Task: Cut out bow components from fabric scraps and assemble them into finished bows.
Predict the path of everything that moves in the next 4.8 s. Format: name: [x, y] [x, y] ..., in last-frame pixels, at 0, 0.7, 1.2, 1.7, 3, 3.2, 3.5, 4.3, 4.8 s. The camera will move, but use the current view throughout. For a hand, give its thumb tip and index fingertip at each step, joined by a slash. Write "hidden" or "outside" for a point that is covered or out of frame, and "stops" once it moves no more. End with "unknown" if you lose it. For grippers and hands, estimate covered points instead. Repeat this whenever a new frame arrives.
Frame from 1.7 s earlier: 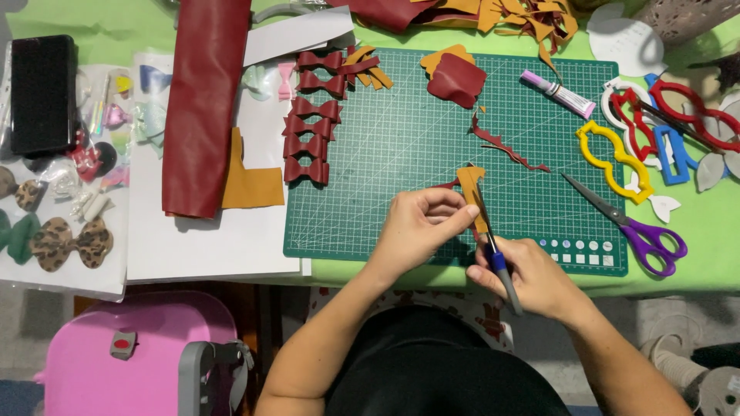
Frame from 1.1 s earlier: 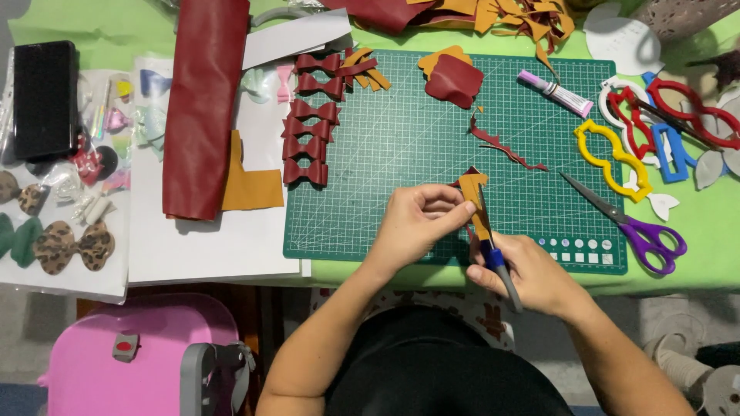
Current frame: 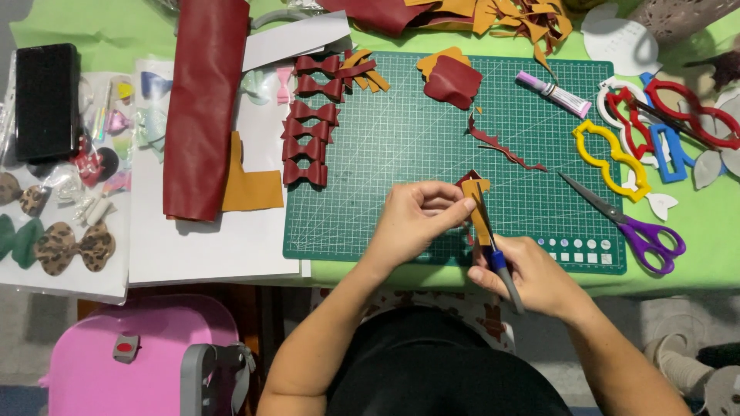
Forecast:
blue and grey scissors: [497, 257] [495, 256] [494, 252] [495, 251] [548, 195] [521, 198] [528, 201] [504, 254] [500, 249]
narrow mustard and red leather strip: [478, 210] [479, 215] [482, 216] [483, 219] [469, 224] [476, 214] [471, 198] [469, 181] [474, 184]
left hand: [472, 206]/[468, 202] [473, 210]/[470, 206] [477, 207]/[476, 201] [478, 203]/[477, 197] [477, 206]/[476, 197] [482, 226]/[481, 195] [466, 196]/[447, 160] [474, 201]/[472, 199] [481, 210]/[477, 206]
right hand: [466, 269]/[484, 271] [467, 266]/[490, 274] [466, 264]/[483, 267] [467, 261]/[486, 269] [507, 200]/[513, 195] [484, 211]/[489, 202] [492, 218]/[492, 210] [477, 271]/[488, 262] [472, 265]/[487, 263]

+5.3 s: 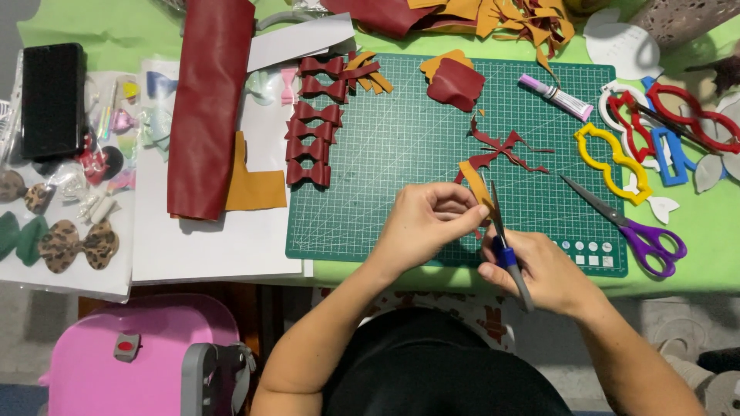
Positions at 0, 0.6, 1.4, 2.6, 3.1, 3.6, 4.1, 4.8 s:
narrow mustard and red leather strip: [478, 188] [480, 192] [482, 193] [489, 200] [491, 203] [490, 204] [493, 209] [494, 214]

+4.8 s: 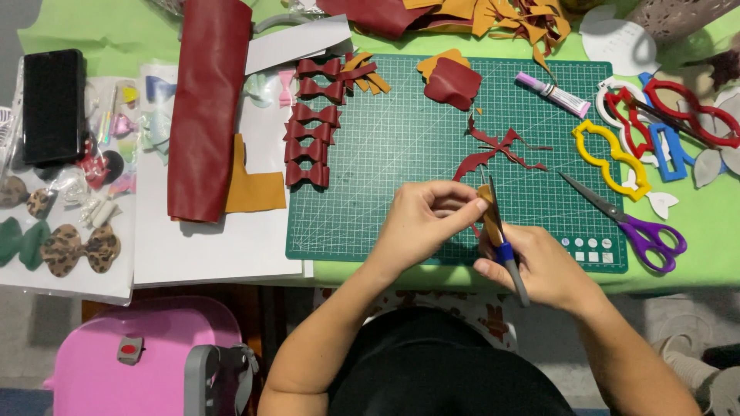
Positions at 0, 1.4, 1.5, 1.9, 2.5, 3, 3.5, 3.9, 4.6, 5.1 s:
blue and grey scissors: [504, 250] [503, 248] [503, 248] [504, 248] [505, 248] [506, 245] [509, 243] [531, 225] [581, 216] [585, 221]
narrow mustard and red leather strip: [490, 214] [491, 215] [491, 215] [490, 216] [490, 218] [493, 222] [499, 222] [490, 206] [415, 132] [370, 88]
long red leather offcut with a wide end: [468, 164] [468, 164] [468, 164] [468, 164] [468, 164] [468, 164] [468, 164] [468, 164] [468, 164] [454, 192]
left hand: [483, 207]/[484, 203] [489, 209]/[487, 206] [487, 209]/[486, 206] [488, 209]/[487, 208] [485, 205]/[484, 198] [490, 205]/[490, 200] [495, 206]/[495, 201] [487, 195]/[487, 201] [375, 80]/[375, 76] [444, 225]/[447, 175]
right hand: [473, 261]/[493, 262] [470, 262]/[491, 259] [470, 263]/[490, 260] [473, 259]/[493, 262] [475, 258]/[492, 263] [475, 254]/[492, 257] [477, 252]/[497, 256] [501, 241]/[515, 243] [585, 248]/[588, 198] [470, 197]/[510, 124]

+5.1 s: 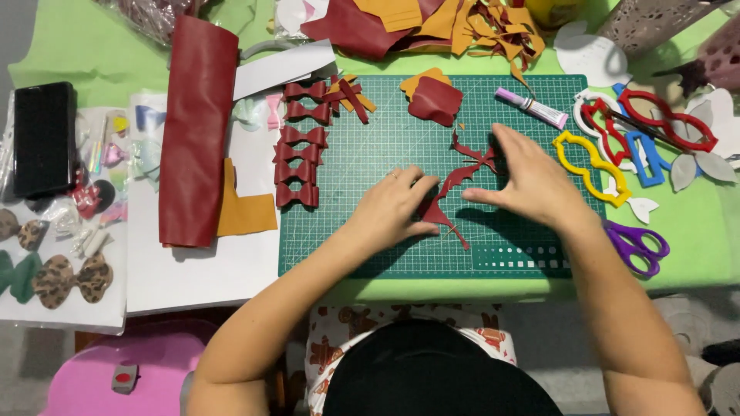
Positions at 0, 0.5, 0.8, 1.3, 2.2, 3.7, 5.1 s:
left hand: [435, 232]/[436, 182] [451, 191]/[442, 170] [419, 145]/[417, 140] [419, 152]/[420, 145] [417, 151]/[418, 145] [415, 156]/[416, 150] [411, 163]/[413, 156]
right hand: [458, 203]/[493, 131] [460, 200]/[451, 195] [511, 69]/[502, 58] [461, 135]/[467, 129] [484, 138]/[484, 133] [501, 139]/[495, 125] unknown

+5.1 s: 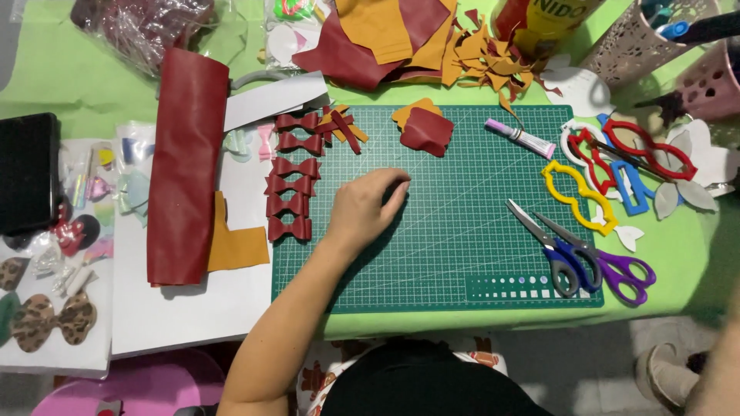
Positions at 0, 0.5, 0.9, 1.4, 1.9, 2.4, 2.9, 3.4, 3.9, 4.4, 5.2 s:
red thread spool: hidden hidden hidden [487, 178] [489, 157] [473, 141] [463, 130] [459, 143] [437, 130] [423, 123] [401, 100]
red scalloped leather piece: [427, 132] [427, 132] [427, 132] [452, 141] [448, 167] [442, 164] [442, 164] [442, 164] [442, 164] [442, 164] [440, 154]
mustard scalloped leather piece: [412, 112] [412, 112] [412, 112] [420, 126] [428, 138] [423, 153] stops
left hand: [406, 185]/[408, 178] [402, 192]/[404, 184] [413, 214]/[406, 189] [450, 144]/[455, 114] [468, 164]/[459, 148] [469, 164]/[461, 147] [462, 152]/[456, 137] [445, 155]/[447, 137] [426, 139]/[424, 122] [418, 130]/[412, 109] [428, 154]/[423, 142]

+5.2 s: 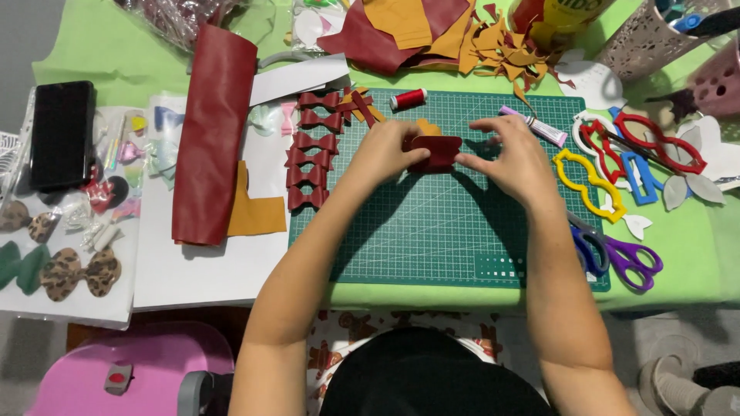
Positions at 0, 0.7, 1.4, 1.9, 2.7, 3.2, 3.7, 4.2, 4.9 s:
red scalloped leather piece: [435, 154] [430, 231] [427, 229] [428, 229] [430, 228] [431, 225] stops
left hand: [427, 156]/[422, 145] [417, 234]/[406, 197] [424, 247]/[419, 243] [425, 248]/[422, 245] [417, 240]/[416, 247] [422, 242]/[415, 244] [419, 232]/[419, 241] [421, 227]/[419, 236] [430, 234]/[421, 233]
right hand: [457, 162]/[471, 129] [446, 237]/[455, 200] [441, 248]/[441, 242] [442, 251]/[442, 241] [443, 247]/[443, 239] [441, 244]/[440, 230] [445, 239]/[444, 230] [446, 237]/[446, 226] [444, 236]/[445, 217]

